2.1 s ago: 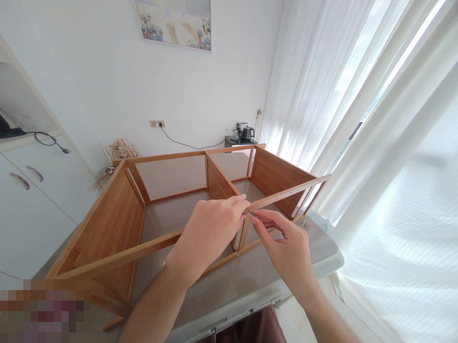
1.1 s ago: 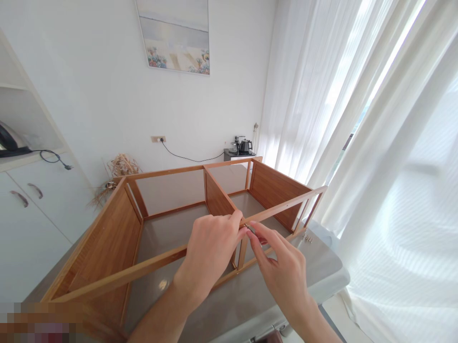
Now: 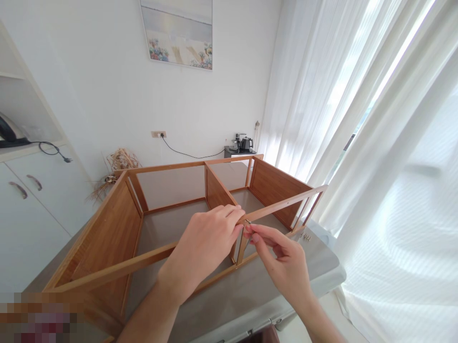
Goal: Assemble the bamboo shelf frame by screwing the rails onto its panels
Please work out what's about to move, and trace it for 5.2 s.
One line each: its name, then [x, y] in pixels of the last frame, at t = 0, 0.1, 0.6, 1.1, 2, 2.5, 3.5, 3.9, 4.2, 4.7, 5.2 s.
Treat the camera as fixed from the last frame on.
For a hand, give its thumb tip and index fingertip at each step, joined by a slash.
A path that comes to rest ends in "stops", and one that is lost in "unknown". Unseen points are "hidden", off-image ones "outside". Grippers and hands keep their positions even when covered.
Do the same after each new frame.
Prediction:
right hand: [256, 240]/[249, 230] [254, 242]/[249, 228] [250, 232]/[248, 228] [254, 228]/[257, 221] [253, 240]/[251, 231] [249, 235]/[250, 226] [251, 234]/[249, 229] [253, 224]/[258, 205] [254, 229]/[254, 224] [257, 237]/[252, 227] [257, 237]/[249, 228]

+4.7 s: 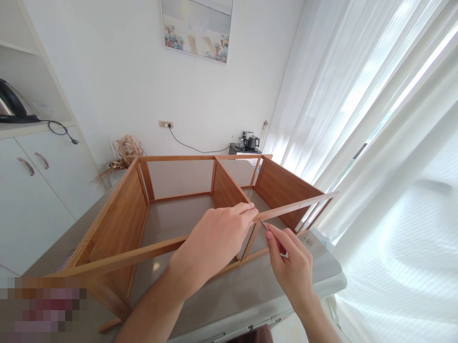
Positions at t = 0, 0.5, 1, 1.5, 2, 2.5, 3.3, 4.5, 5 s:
left hand: [250, 219]/[261, 212] [254, 220]/[256, 218] [253, 220]/[253, 221] [256, 219]/[254, 221] [255, 220]/[253, 221] [256, 220]/[252, 223] [257, 220]/[249, 226] [256, 222]/[258, 218] [255, 221]/[259, 217]
right hand: [269, 236]/[264, 226] [270, 236]/[264, 226] [275, 237]/[266, 227] [279, 231]/[268, 224] [285, 224]/[269, 226] [282, 228]/[270, 229] [277, 234]/[269, 234] [280, 228]/[270, 228] [279, 234]/[269, 234]

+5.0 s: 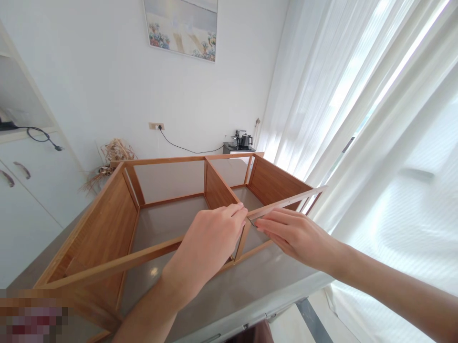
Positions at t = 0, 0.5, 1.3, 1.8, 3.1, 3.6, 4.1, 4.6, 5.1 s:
right hand: [267, 232]/[258, 233] [250, 234]/[246, 236] [267, 234]/[257, 226] [265, 232]/[254, 225] [248, 234]/[241, 234] [261, 237]/[255, 234] [261, 234]/[254, 231] [261, 233]/[253, 230] [259, 234]/[250, 232]

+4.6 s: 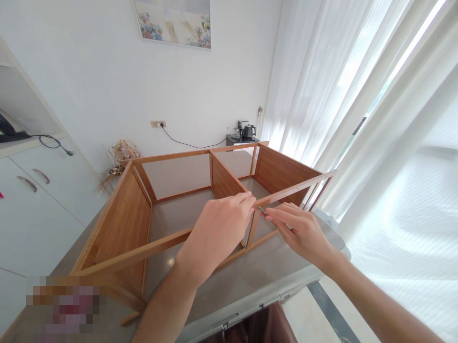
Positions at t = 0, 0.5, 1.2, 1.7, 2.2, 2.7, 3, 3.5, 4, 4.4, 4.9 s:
right hand: [272, 220]/[263, 218] [269, 222]/[260, 221] [267, 222]/[260, 225] [261, 217]/[255, 227] [272, 221]/[264, 216] [272, 220]/[263, 217] [272, 222]/[266, 219] [272, 220]/[265, 219] [261, 220]/[258, 230] [262, 226]/[256, 227] [270, 219]/[261, 217]

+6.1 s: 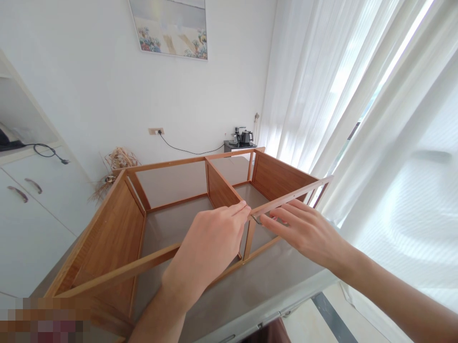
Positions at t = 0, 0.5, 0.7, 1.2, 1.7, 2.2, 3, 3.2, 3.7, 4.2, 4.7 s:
left hand: [241, 221]/[253, 212] [244, 221]/[255, 211] [244, 221]/[255, 211] [243, 221]/[253, 213] [244, 222]/[253, 210] [243, 220]/[254, 212] [247, 219]/[251, 217] [247, 219]/[248, 218] [248, 219]/[248, 218] [247, 219]/[247, 220] [246, 219]/[247, 221]
right hand: [276, 221]/[264, 226] [277, 221]/[266, 226] [277, 221]/[265, 227] [259, 233]/[256, 243] [253, 232]/[246, 237] [270, 231]/[259, 230] [272, 222]/[262, 224] [275, 221]/[262, 224] [283, 217]/[265, 223] [280, 218]/[262, 222] [274, 222]/[262, 225]

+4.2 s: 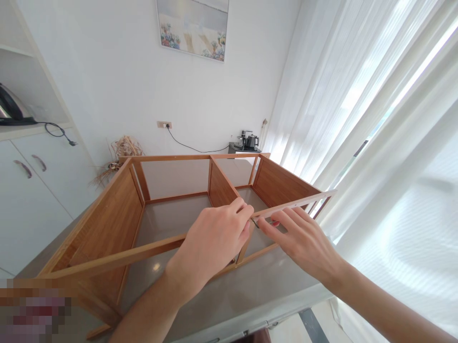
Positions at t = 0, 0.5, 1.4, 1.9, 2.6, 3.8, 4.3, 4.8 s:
right hand: [281, 224]/[262, 226] [274, 227]/[262, 228] [249, 237]/[245, 239] [250, 234]/[245, 245] [268, 229]/[258, 228] [271, 225]/[263, 230] [274, 227]/[264, 233] [267, 231]/[261, 236]

